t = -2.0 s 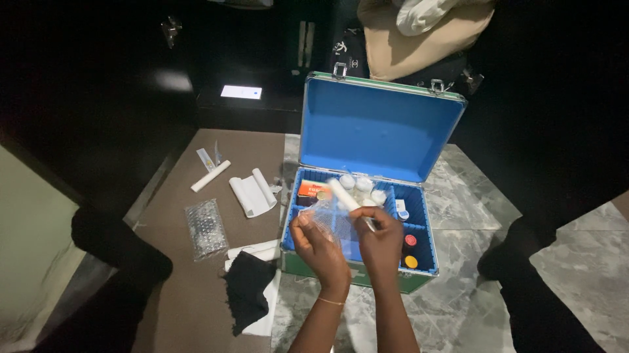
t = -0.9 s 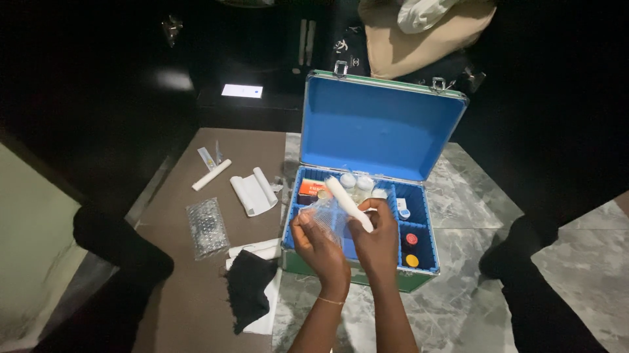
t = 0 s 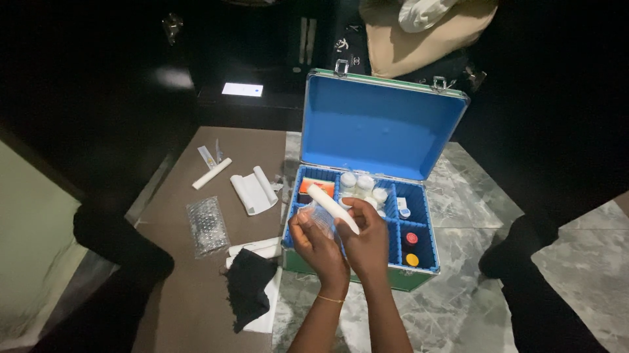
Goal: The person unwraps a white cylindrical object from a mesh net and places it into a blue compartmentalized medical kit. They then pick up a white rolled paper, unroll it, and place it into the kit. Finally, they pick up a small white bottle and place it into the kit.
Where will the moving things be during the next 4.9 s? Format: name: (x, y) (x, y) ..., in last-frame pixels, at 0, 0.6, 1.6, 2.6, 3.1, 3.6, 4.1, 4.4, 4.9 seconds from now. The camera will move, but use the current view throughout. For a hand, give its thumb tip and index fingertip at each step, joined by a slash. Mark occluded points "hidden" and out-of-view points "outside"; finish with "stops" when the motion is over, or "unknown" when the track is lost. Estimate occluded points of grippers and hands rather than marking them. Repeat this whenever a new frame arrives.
white gauze bandage roll: (333, 208) (345, 200) (347, 213) (365, 204) (368, 198) (364, 192) (360, 199) (348, 205) (347, 208)
left hand: (302, 217)/(315, 213) (295, 206)/(290, 198) (328, 215)/(329, 202) (317, 213)/(320, 194) (326, 228)/(306, 188) (381, 236)/(381, 237) (314, 208)/(306, 174) (323, 208)/(325, 194) (320, 215)/(321, 199)
right hand: (338, 221)/(343, 207) (351, 216)/(355, 198) (369, 229)/(373, 199) (386, 207)/(387, 194) (393, 204)/(391, 193) (388, 202)/(384, 192) (383, 205)/(382, 194) (372, 210)/(371, 199) (368, 213)/(370, 201)

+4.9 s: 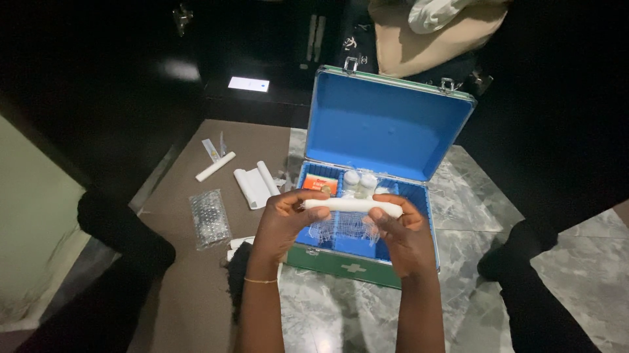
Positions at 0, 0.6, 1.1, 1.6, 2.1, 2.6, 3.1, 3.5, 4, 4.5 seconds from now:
white gauze bandage roll: (352, 205) (347, 209) (347, 209) (348, 210) (348, 212) (348, 216) (357, 216) (364, 199) (378, 205) (362, 193)
left hand: (325, 212)/(327, 195) (324, 218)/(325, 204) (325, 214)/(325, 191) (326, 214)/(328, 198) (323, 218)/(329, 204) (322, 209)/(329, 210) (333, 234)/(333, 224) (344, 221)/(342, 213) (347, 214)/(338, 196) (346, 197)/(353, 183)
right hand: (374, 211)/(376, 199) (373, 215)/(372, 209) (365, 222)/(366, 207) (367, 223)/(369, 208) (367, 222)/(367, 207) (369, 222)/(369, 215) (380, 223)/(386, 204) (353, 225)/(357, 194) (356, 217)/(352, 206) (351, 209)/(361, 186)

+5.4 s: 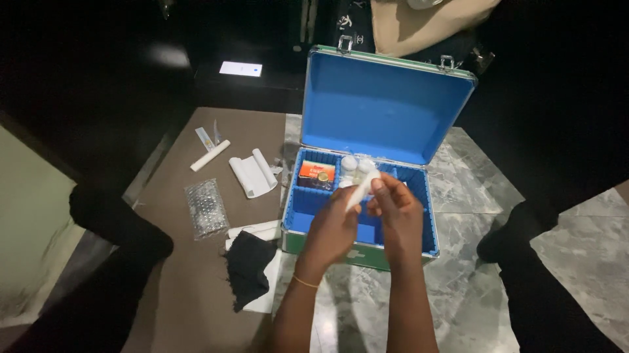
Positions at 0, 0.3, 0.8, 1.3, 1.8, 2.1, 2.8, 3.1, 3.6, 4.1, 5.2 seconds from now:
white gauze bandage roll: (359, 193) (367, 206) (348, 217) (353, 216) (343, 223) (347, 225) (352, 212) (343, 232) (350, 221) (345, 224) (356, 209)
left hand: (357, 206)/(359, 184) (377, 214)/(371, 202) (347, 194)/(360, 222) (352, 196)/(362, 216) (329, 199)/(340, 230) (355, 205)/(354, 215) (349, 189)/(362, 205) (340, 197)/(348, 191) (354, 212)/(352, 227) (341, 205)/(355, 235) (360, 213)/(357, 228)
right hand: (377, 185)/(373, 179) (385, 189)/(376, 185) (407, 184)/(379, 177) (379, 194)/(371, 185) (387, 200)/(376, 192) (375, 199)/(369, 190) (373, 201)/(370, 182) (370, 212)/(367, 202) (378, 200)/(379, 194) (379, 205)/(380, 188) (369, 203)/(368, 185)

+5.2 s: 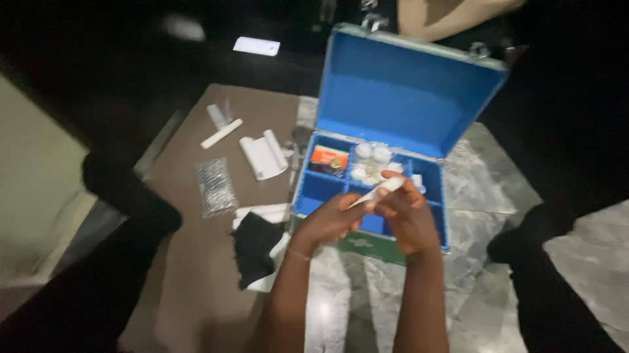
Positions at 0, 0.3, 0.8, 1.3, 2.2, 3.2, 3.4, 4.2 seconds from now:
white gauze bandage roll: (370, 198) (361, 201) (349, 183) (346, 180) (371, 157) (326, 159) (328, 180) (323, 195)
curled white paper wrapper: (264, 156) (264, 156) (264, 156) (264, 156) (271, 160) (329, 184) (329, 192) (323, 192)
left hand: (374, 202)/(369, 217) (350, 201)/(351, 212) (260, 193)/(257, 183) (269, 184)/(255, 170) (247, 159)/(240, 144) (307, 191)/(311, 157) (311, 200)/(315, 173) (297, 191)/(297, 167)
right hand: (383, 192)/(383, 175) (378, 200)/(379, 189) (375, 194)/(379, 189) (367, 192)/(372, 189) (378, 182)/(379, 173) (331, 212)/(330, 181) (333, 209)/(327, 191) (335, 211)/(329, 206)

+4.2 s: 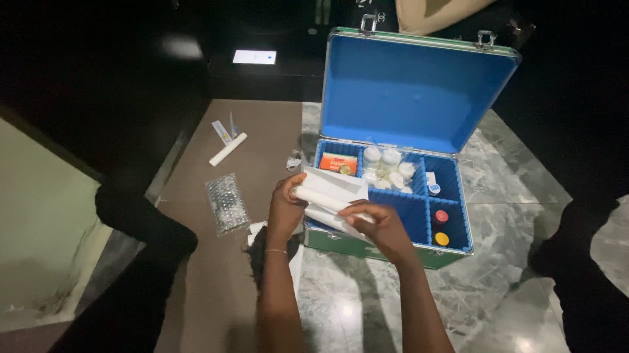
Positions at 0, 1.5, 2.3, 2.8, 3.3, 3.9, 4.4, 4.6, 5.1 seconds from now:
white gauze bandage roll: (332, 204) (366, 178) (343, 194) (339, 204) (328, 211) (328, 212) (341, 215) (335, 232) (330, 232)
curled white paper wrapper: (332, 199) (353, 151) (349, 174) (346, 178) (337, 182) (330, 184) (336, 186) (326, 202) (321, 205)
left hand: (306, 199)/(304, 175) (330, 190)/(331, 182) (316, 207)/(319, 201) (315, 208)/(315, 206) (308, 207)/(308, 200) (318, 223)/(315, 204) (321, 220)/(324, 210) (311, 244)/(314, 230) (306, 245)/(310, 230)
right hand: (346, 219)/(340, 214) (377, 195)/(379, 191) (359, 201)/(357, 191) (356, 214)/(352, 206) (343, 223)/(345, 205) (350, 220)/(349, 204) (359, 223)/(357, 210) (362, 238)/(360, 222) (363, 235)/(370, 213)

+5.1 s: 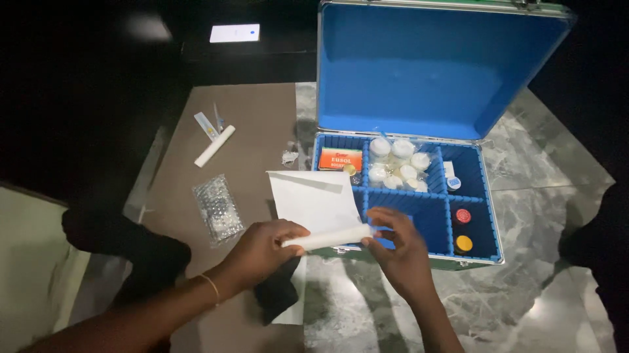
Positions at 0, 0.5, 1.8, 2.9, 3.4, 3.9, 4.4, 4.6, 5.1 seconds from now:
curled white paper wrapper: (316, 207) (318, 204) (317, 204) (322, 203) (317, 208) (324, 201) (330, 206) stops
left hand: (301, 254)/(306, 236) (297, 242)/(302, 224) (293, 245)/(299, 228) (293, 244)/(299, 227) (292, 245)/(299, 230) (293, 245)/(299, 227) (294, 243)/(300, 229) (294, 244)/(301, 228) (297, 239)/(303, 215)
right hand: (365, 239)/(372, 214) (361, 237)/(364, 232) (365, 234)/(362, 227) (359, 237)/(365, 223) (358, 236)/(366, 219) (350, 240)/(359, 221) (348, 249)/(352, 236) (349, 245)/(352, 235) (365, 241)/(369, 233)

